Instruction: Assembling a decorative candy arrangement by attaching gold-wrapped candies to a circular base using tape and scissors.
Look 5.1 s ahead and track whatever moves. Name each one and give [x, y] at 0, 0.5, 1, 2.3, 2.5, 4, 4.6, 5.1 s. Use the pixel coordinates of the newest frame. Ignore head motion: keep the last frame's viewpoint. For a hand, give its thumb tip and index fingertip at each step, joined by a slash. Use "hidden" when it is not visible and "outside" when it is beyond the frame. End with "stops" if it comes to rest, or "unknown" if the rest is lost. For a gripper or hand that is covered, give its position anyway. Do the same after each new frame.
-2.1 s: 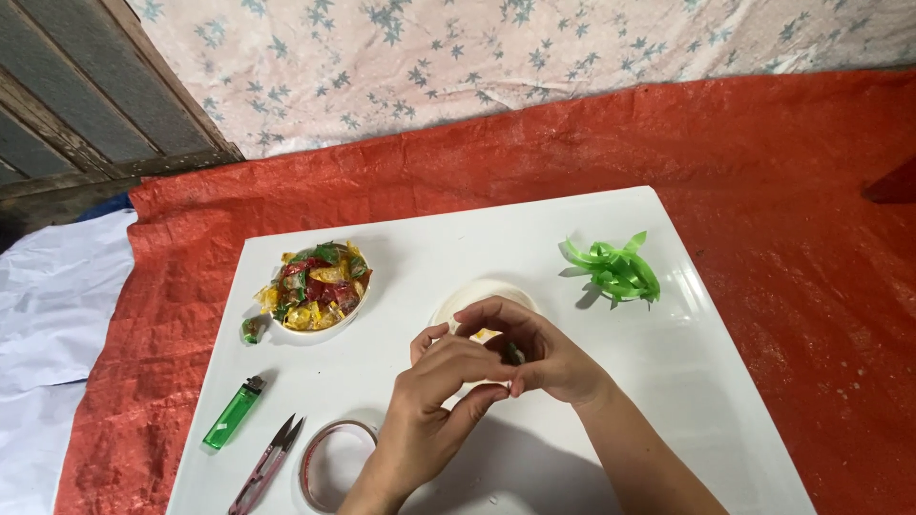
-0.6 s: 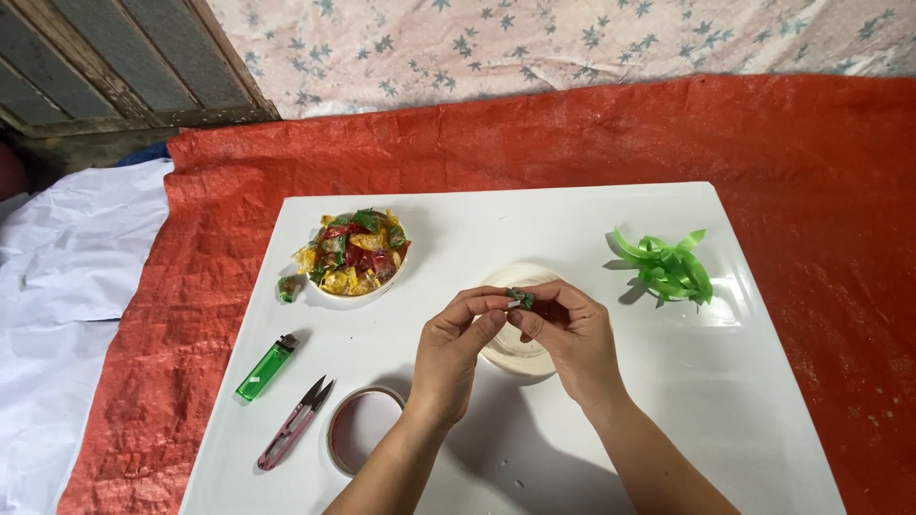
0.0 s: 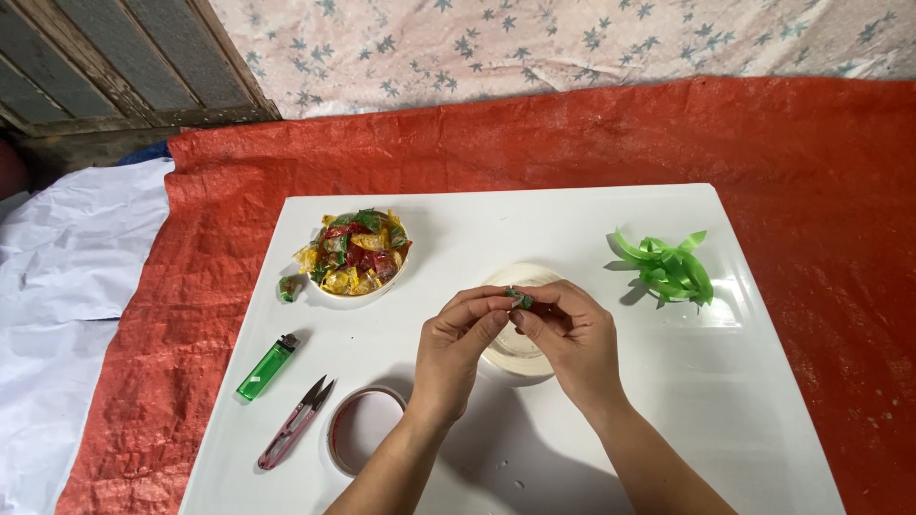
green-wrapped candy: [520, 299] [518, 299] [520, 306] [505, 315] [511, 316] [504, 314] [511, 306] [502, 320]
left hand: [508, 311]/[513, 301] [505, 314]/[513, 302] [510, 320]/[521, 312] [497, 307]/[498, 316] [500, 311]/[498, 316] [490, 312]/[495, 310] [499, 313]/[502, 305] [492, 321]/[498, 317]
right hand: [513, 313]/[515, 296] [522, 312]/[515, 294] [530, 311]/[523, 302] [524, 315]/[512, 310] [524, 320]/[519, 309] [511, 322]/[506, 322] [523, 311]/[521, 313] [513, 318]/[509, 322]

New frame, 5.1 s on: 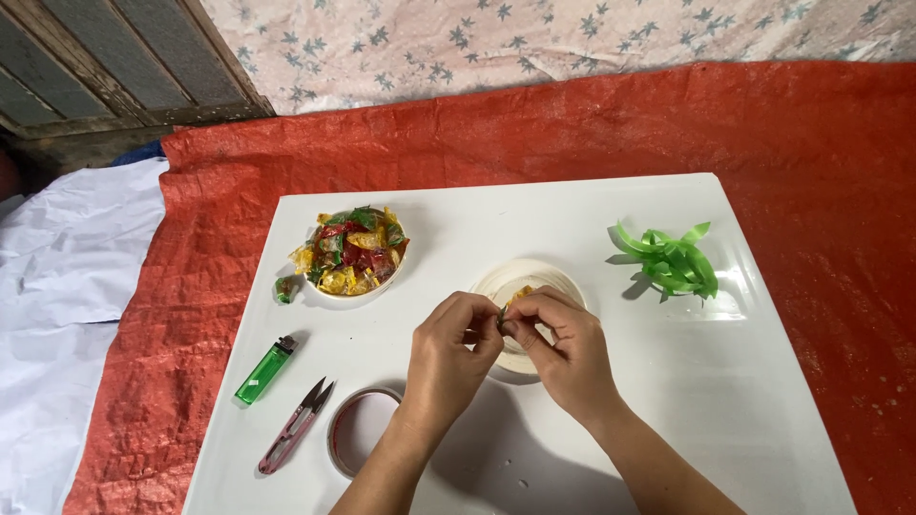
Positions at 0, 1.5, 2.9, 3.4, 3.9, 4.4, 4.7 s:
green-wrapped candy: [501, 320] [508, 328] [564, 290] [508, 310] [521, 318] [529, 323] [530, 326]
left hand: [491, 321]/[497, 317] [497, 325]/[503, 326] [518, 339]/[523, 319] [502, 315]/[503, 301] [517, 321]/[518, 310] [521, 327]/[523, 318] [522, 328]/[524, 321]
right hand: [513, 318]/[509, 322] [515, 320]/[514, 329] [582, 280]/[582, 286] [552, 288]/[539, 287] [531, 346]/[529, 279] stops

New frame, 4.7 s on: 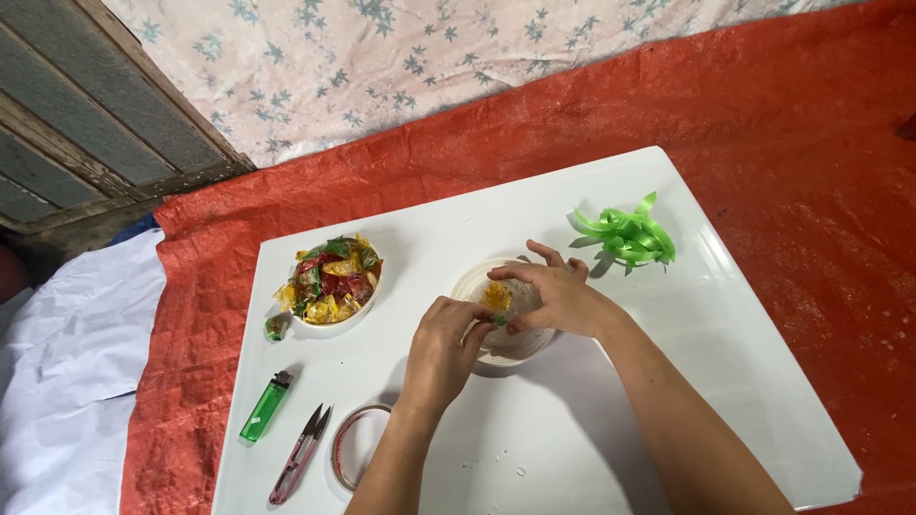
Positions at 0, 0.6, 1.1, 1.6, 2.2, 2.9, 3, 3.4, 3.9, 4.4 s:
left hand: [491, 323]/[491, 315] [492, 320]/[493, 314] [490, 318]/[490, 314] [486, 324]/[473, 295] [491, 323]/[476, 296] [492, 317]/[488, 311] [492, 318]/[488, 313] [489, 318]/[490, 314] [486, 323]/[473, 304] [490, 321]/[473, 311]

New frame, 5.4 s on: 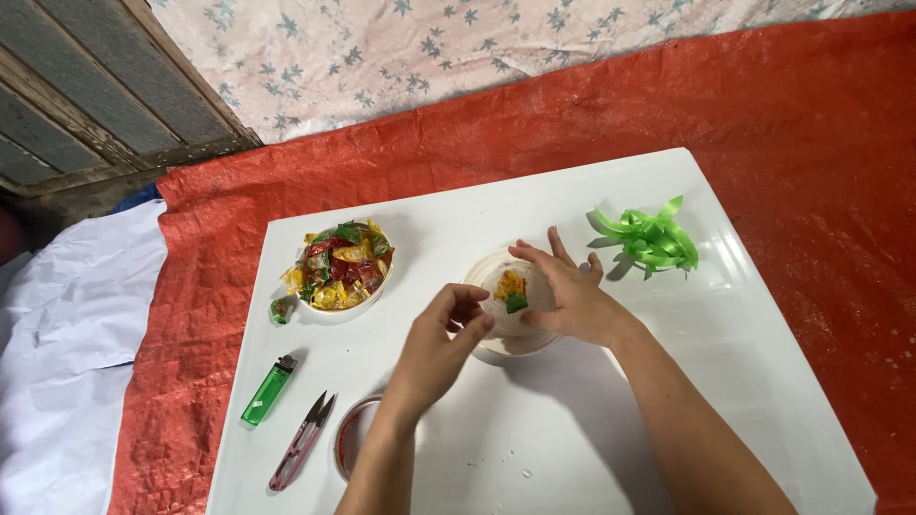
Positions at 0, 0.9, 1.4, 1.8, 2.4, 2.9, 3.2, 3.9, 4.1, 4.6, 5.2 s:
green-wrapped candy: [348, 233] [348, 233] [354, 235] [343, 218] [499, 306] [496, 303] [490, 306] [535, 282] [530, 288] [529, 318] [528, 363]
roll of white tape: [369, 439] [369, 439] [369, 439] [369, 439] [369, 439] [369, 439] [369, 439] [369, 439] [369, 439] [433, 393] [443, 426]
left hand: [490, 319]/[484, 298] [315, 235]/[324, 224] [347, 218]/[334, 226] [331, 206]/[342, 211] [460, 283]/[482, 275] [492, 304]/[485, 308] [480, 301]/[486, 308] [393, 383]/[396, 381] [409, 472]/[385, 440] [400, 370]/[410, 371] [463, 372]/[475, 379]
right hand: [512, 325]/[512, 260] [508, 325]/[508, 272] [509, 321]/[510, 268] [537, 282]/[532, 246] [506, 313]/[503, 299] [493, 318]/[495, 295] [492, 317]/[497, 311] [533, 285]/[532, 282] [529, 291]/[514, 284] [514, 327]/[488, 337] [486, 378]/[454, 371]

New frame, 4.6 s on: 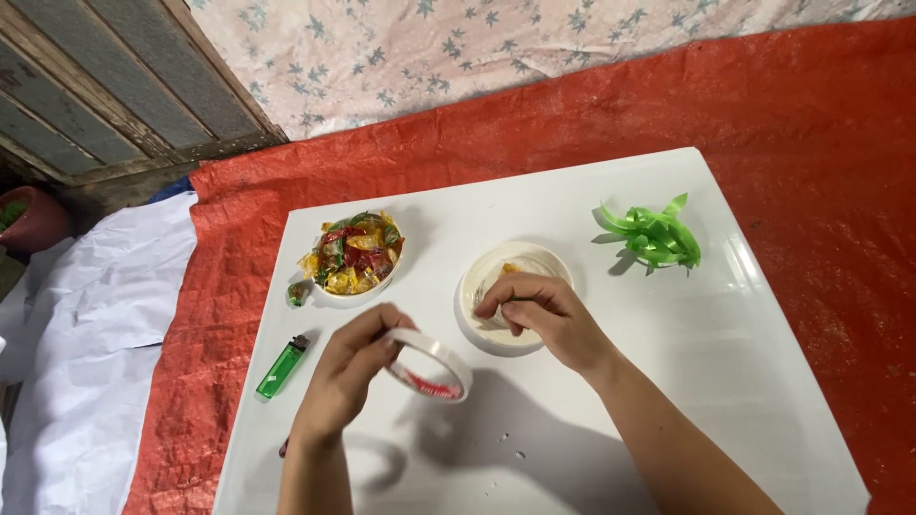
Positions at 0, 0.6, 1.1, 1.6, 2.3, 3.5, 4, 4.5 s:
green-wrapped candy: [521, 299] [517, 339] [495, 376] [516, 324] hidden hidden hidden hidden
roll of white tape: [428, 365] [439, 399] [431, 418] [437, 330] [468, 278] [447, 305] [437, 306] [435, 306]
pink thread snips: [285, 448] [285, 448] [285, 448] [285, 448] [321, 393] [469, 352] [473, 344] [474, 343]
left hand: [398, 342]/[409, 345] [463, 355]/[474, 362] [465, 390]/[460, 393] [397, 298]/[413, 280] [330, 418]/[318, 388] [471, 361]/[497, 384] [471, 354]/[495, 376] [469, 353]/[492, 380]
right hand: [508, 309]/[483, 317] [477, 352]/[448, 345] [465, 407]/[456, 410] [488, 345]/[478, 345] [508, 308]/[493, 299] [495, 328]/[480, 315] [485, 328]/[471, 317] [483, 328]/[469, 317]

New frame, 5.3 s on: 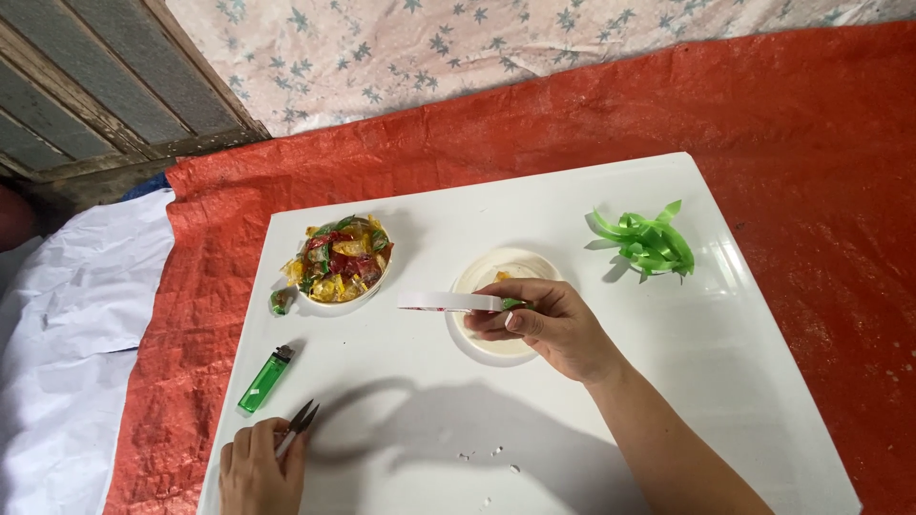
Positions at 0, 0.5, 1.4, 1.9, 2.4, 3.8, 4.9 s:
green-wrapped candy: [511, 303] [499, 347] [534, 324] [532, 321] [510, 284] [495, 287] [500, 293]
roll of white tape: [449, 303] [428, 372] [350, 435] stops
left hand: [302, 437]/[284, 426] [397, 388]/[390, 348] [443, 352]/[448, 326] [502, 341]/[502, 344] [440, 288]/[448, 281] [473, 298]/[489, 296] [462, 302]/[479, 294]
right hand: [509, 318]/[478, 294] [479, 368]/[449, 352] [510, 344]/[475, 289] [507, 345]/[478, 271] [516, 286]/[509, 267] [490, 299]/[495, 286] [510, 287]/[504, 286]

